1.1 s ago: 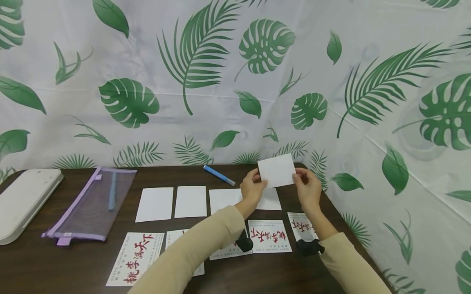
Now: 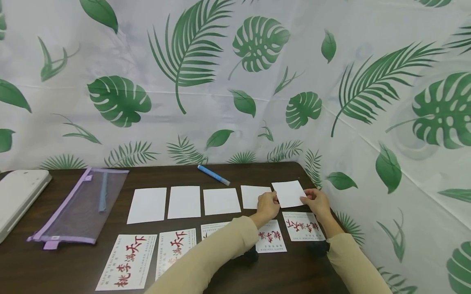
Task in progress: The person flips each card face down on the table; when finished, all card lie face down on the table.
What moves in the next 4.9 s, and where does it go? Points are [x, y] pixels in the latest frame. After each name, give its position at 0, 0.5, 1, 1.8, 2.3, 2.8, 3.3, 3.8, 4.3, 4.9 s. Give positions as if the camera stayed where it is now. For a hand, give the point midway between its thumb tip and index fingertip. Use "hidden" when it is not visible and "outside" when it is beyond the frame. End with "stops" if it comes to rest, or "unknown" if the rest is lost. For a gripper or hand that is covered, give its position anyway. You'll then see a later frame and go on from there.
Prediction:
right hand: [305, 196] [307, 199] [307, 201] [308, 200] [304, 183] [250, 184] [189, 208] [158, 232] [153, 239] [154, 240]

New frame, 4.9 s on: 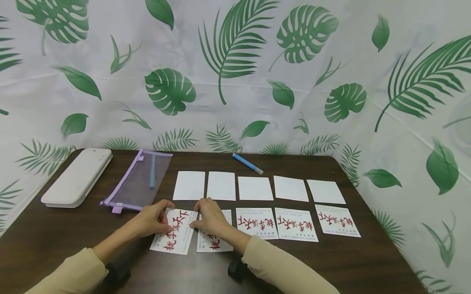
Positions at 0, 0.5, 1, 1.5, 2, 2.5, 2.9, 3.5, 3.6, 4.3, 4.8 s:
white card with red calligraphy: [174, 231] [174, 231] [181, 230] [191, 192] [191, 188] [182, 212] [173, 230] stops
left hand: [177, 219] [176, 218] [175, 209] [178, 186] [179, 182] [169, 210] [162, 226] [159, 228] [160, 227] [206, 218] [207, 218]
right hand: [195, 217] [197, 216] [200, 208] [187, 210] [206, 188] [200, 210] [194, 228] [191, 231] [195, 227] [231, 212] [232, 213]

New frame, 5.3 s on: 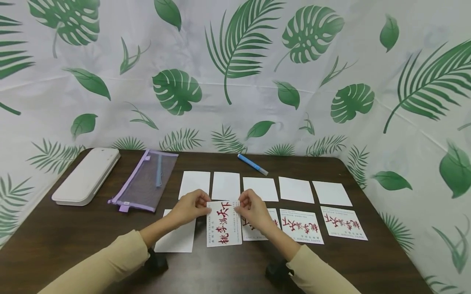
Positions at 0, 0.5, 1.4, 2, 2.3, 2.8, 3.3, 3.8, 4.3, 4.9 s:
white card with red calligraphy: [224, 224] [223, 215] [220, 191] [220, 200] [216, 220] [216, 231] stops
left hand: [212, 207] [211, 197] [215, 180] [208, 200] [206, 217] [202, 236] [201, 237] [237, 216] [247, 217] [246, 216]
right hand: [240, 205] [240, 197] [231, 192] [236, 199] [234, 219] [234, 230] [233, 229] [272, 212] [275, 214] [280, 208]

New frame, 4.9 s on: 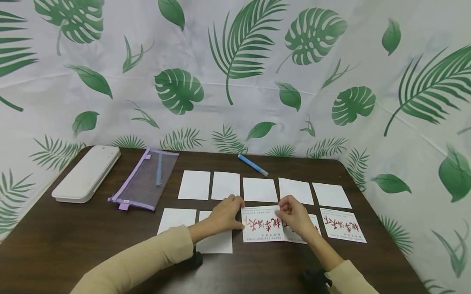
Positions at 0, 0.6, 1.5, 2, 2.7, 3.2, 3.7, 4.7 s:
white card with red calligraphy: [263, 224] [255, 208] [253, 196] [252, 204] [256, 229] stops
left hand: [246, 217] [238, 197] [236, 182] [235, 202] [238, 230] [247, 218] [280, 213] [288, 217]
right hand: [280, 209] [273, 203] [273, 192] [273, 205] [275, 230] [289, 212] [315, 217] [316, 217]

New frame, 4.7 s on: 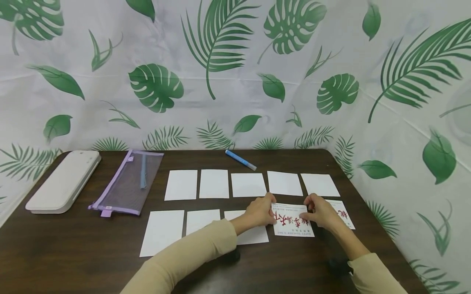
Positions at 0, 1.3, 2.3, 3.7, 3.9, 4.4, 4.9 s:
white card with red calligraphy: [292, 220] [274, 196] [280, 197] [288, 221] stops
left hand: [277, 211] [262, 189] [264, 202] [293, 215] [305, 212] [314, 207] [318, 211]
right hand: [305, 209] [273, 204] [300, 193] [339, 202] [346, 206] stops

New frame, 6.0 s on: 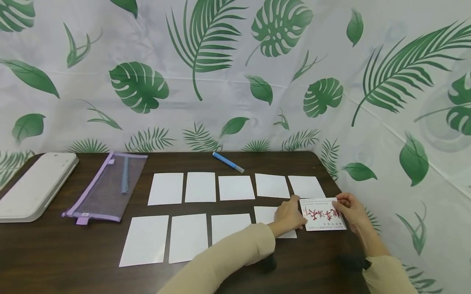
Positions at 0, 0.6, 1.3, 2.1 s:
white card with red calligraphy: [322, 214] [300, 198] [292, 182] [310, 210]
left hand: [304, 208] [285, 190] [279, 179] [296, 216]
right hand: [336, 200] [316, 190] [313, 184] [327, 205]

